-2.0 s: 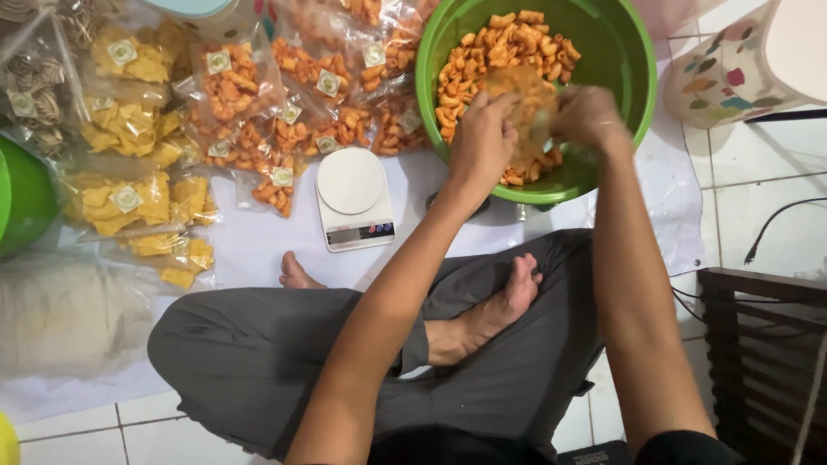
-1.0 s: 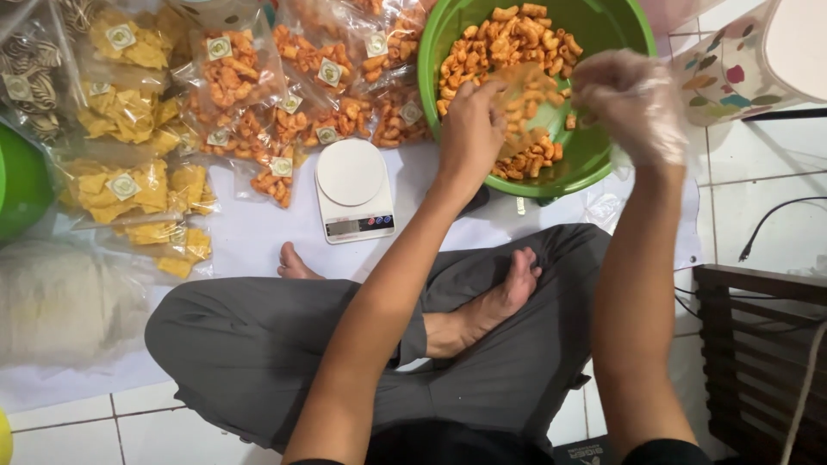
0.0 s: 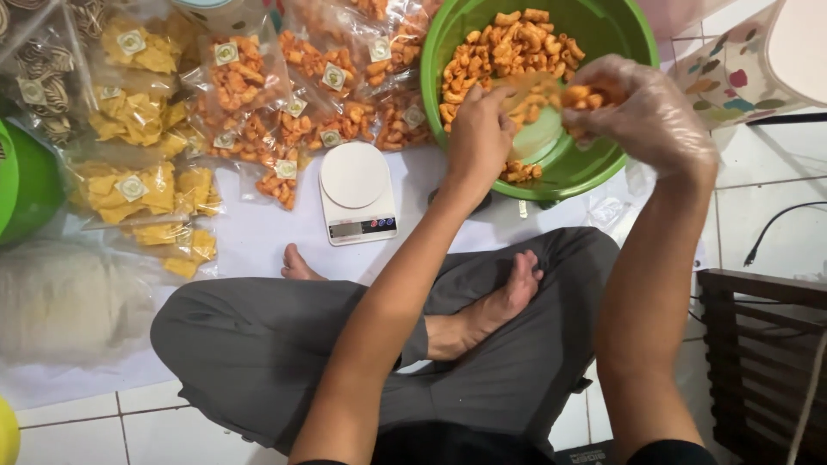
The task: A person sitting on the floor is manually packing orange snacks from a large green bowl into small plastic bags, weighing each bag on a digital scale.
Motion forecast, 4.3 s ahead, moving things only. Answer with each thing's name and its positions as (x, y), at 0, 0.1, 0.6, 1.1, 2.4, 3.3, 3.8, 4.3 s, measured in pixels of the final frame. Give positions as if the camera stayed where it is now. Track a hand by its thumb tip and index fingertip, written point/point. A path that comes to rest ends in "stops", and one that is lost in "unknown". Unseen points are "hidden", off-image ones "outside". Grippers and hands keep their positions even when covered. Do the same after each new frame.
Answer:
clear plastic snack bag: (527, 106) (526, 106) (521, 107) (517, 117) (518, 114) (510, 115) (494, 101) (416, 142)
handful of orange snacks: (584, 98) (558, 105) (550, 100) hidden hidden hidden hidden hidden
left hand: (504, 127)/(511, 94) (504, 127)/(511, 95) (498, 129)/(505, 99) (482, 121)/(488, 89) (491, 113)/(490, 94) (489, 107)/(490, 110) (470, 94)/(461, 96) (404, 132)/(409, 128)
right hand: (566, 121)/(568, 90) (550, 130)/(549, 95) (535, 124)/(541, 84) (578, 112)/(570, 97) (566, 98)/(576, 73) (541, 115)/(549, 94) (508, 129)/(521, 124) (488, 127)/(509, 59)

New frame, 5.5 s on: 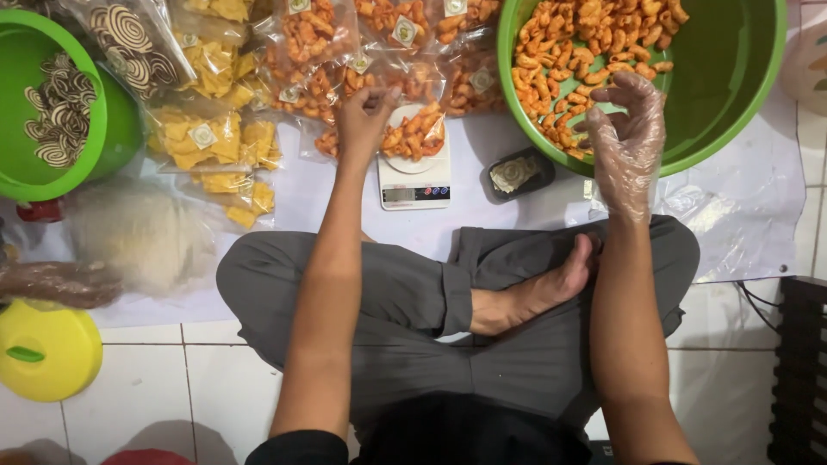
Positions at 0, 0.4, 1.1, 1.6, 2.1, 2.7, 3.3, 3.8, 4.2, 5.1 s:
clear plastic snack bag: (413, 119) (413, 121) (434, 105) (483, 128) (471, 149) (468, 136) (431, 116) (424, 123) (433, 125) (444, 130)
left hand: (400, 93)/(391, 99) (400, 95)/(392, 100) (419, 99)/(423, 99) (450, 112)/(463, 110) (464, 116)/(472, 118) (448, 116)/(449, 107) (420, 109)/(417, 100) (426, 113)/(419, 107) (428, 114)/(422, 109) (441, 113)/(439, 106)
right hand: (592, 117)/(620, 78) (589, 116)/(616, 79) (584, 119)/(605, 88) (480, 172)/(498, 130) (509, 153)/(517, 133) (536, 145)/(540, 128) (547, 171)/(549, 163) (557, 168)/(566, 168) (534, 177)/(554, 170) (524, 162)/(527, 146)

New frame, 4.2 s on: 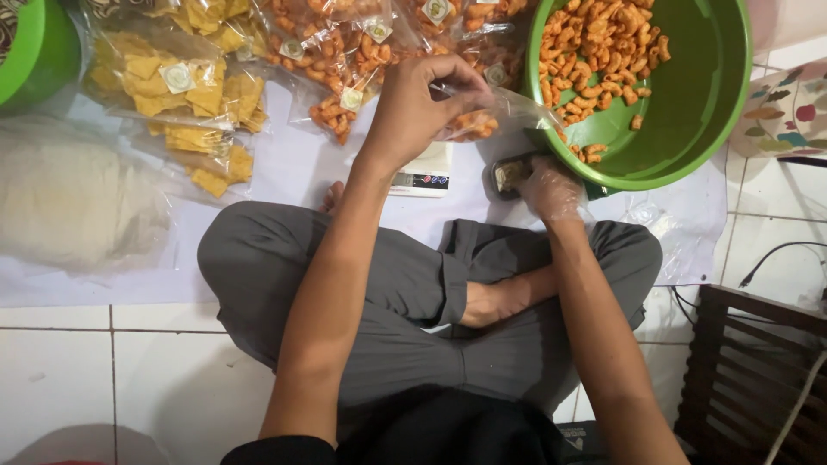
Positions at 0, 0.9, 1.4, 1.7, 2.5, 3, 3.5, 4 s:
clear plastic snack bag: (491, 119) (499, 126) (506, 162) (511, 166) (511, 180) (504, 180) (487, 189) (481, 186)
small square paper label: hidden (553, 168) (551, 141) (552, 150) hidden hidden hidden hidden
left hand: (487, 106)/(483, 100) (499, 107)/(498, 100) (521, 137)/(513, 130) (522, 145)/(518, 148) (535, 148)/(530, 151) (527, 155)/(530, 154) (543, 164)/(541, 160) (542, 160)/(536, 161)
right hand: (518, 179)/(534, 174) (568, 170)/(575, 154) (572, 148)/(574, 145) (561, 160)/(567, 158) (540, 162)/(542, 159) (535, 169)/(537, 163) (494, 199)/(501, 193) (480, 197)/(488, 193)

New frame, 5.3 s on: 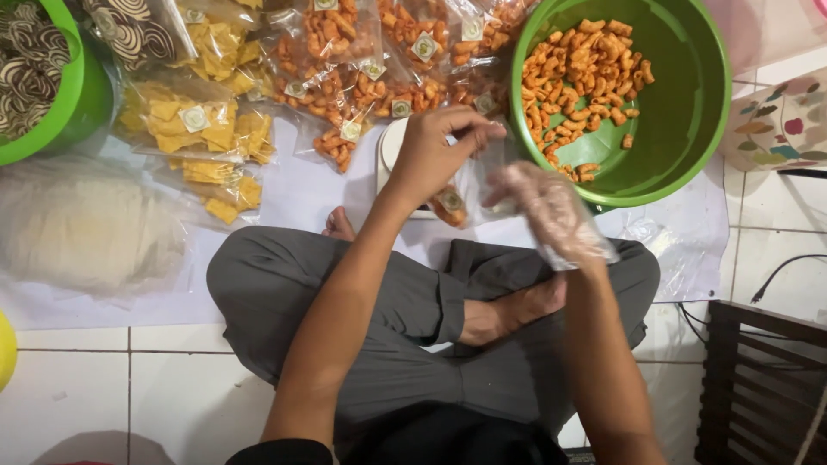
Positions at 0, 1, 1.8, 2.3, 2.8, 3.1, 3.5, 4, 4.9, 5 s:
clear plastic snack bag: (465, 183) (543, 174) (538, 162) (527, 179) (533, 140) (541, 141) (548, 171) (535, 178) stops
small square paper label: hidden (496, 196) (505, 201) (500, 213) hidden hidden hidden hidden hidden hidden
left hand: (499, 131)/(497, 138) (517, 175)/(513, 171) (514, 159)/(521, 143) (500, 135)/(514, 119) (542, 182)/(539, 134) (517, 171)/(538, 133) (519, 159)/(538, 145) (508, 149)/(525, 129) (509, 163)/(512, 150) (510, 160)/(515, 143)
right hand: (503, 172)/(486, 192) (689, 134)/(675, 149) (611, 143)/(620, 130) (598, 161)/(605, 147) (573, 149)/(584, 153) (544, 162)/(551, 171) (616, 151)/(667, 106) (600, 176)/(605, 161) (610, 187)/(643, 183) (601, 191)/(638, 156)

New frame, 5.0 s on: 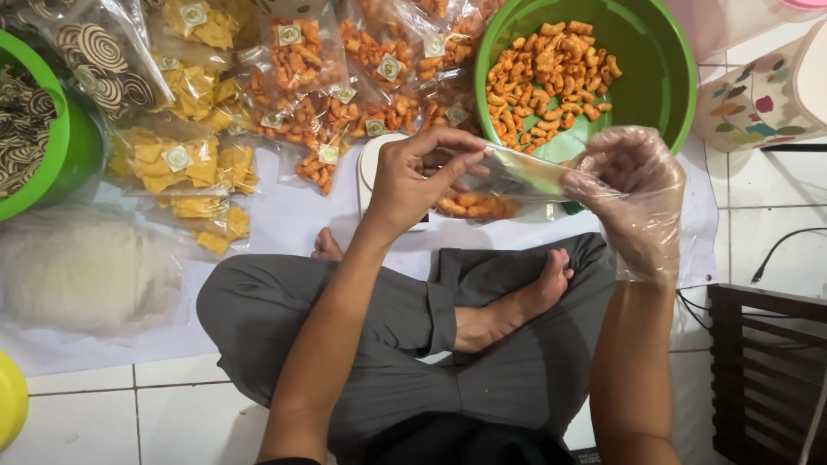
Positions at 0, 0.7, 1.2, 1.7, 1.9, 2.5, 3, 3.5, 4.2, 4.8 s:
clear plastic snack bag: (504, 183) (505, 190) (506, 189) (512, 199) (512, 190) (515, 187) (513, 181) (512, 193) (510, 190) (508, 196)
left hand: (477, 164)/(478, 147) (476, 156)/(478, 136) (472, 155)/(478, 137) (469, 161)/(479, 148) (465, 163)/(475, 154) (477, 174)/(477, 164) (474, 157)/(476, 150) (464, 156)/(479, 157) (471, 163)/(470, 144) (462, 158)/(478, 152)
right hand: (567, 184)/(597, 147) (578, 167)/(578, 161) (566, 190)/(571, 167) (583, 181)/(583, 166) (588, 186)/(584, 173) (583, 185)/(579, 173) (566, 168)/(566, 153) (579, 167)/(575, 165) (554, 174)/(566, 154) (570, 166)/(571, 161)

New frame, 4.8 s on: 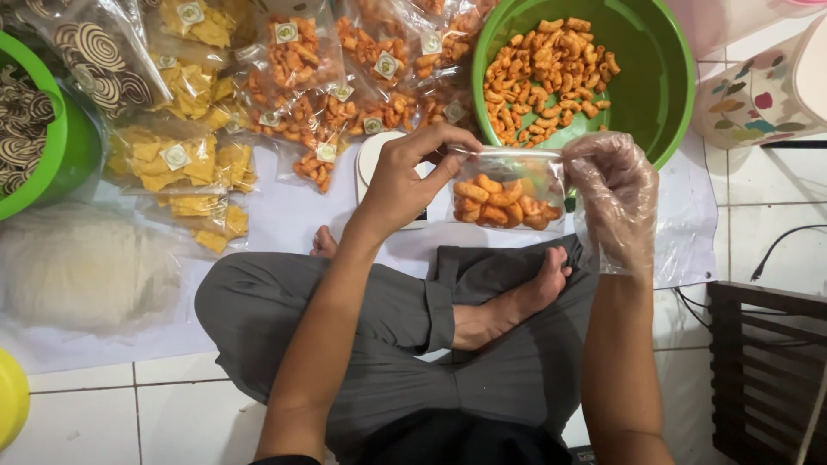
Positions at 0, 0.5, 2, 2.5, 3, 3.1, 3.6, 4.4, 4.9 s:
clear plastic snack bag: (509, 190) (505, 187) (537, 225) (670, 130) (608, 127) (609, 124) (606, 126) stops
left hand: (462, 152)/(478, 146) (473, 162)/(474, 148) (526, 201)/(526, 202) (573, 225)/(571, 219) (579, 202)/(575, 200) (582, 200)/(579, 198) (591, 197)/(587, 194) (588, 201)/(587, 195) (588, 206)/(584, 196)
right hand: (573, 159)/(574, 154) (548, 168)/(563, 148) (558, 214)/(558, 202) (712, 136)/(725, 130) (637, 126)/(639, 120) (635, 124)/(637, 120) (627, 127)/(630, 121) stops

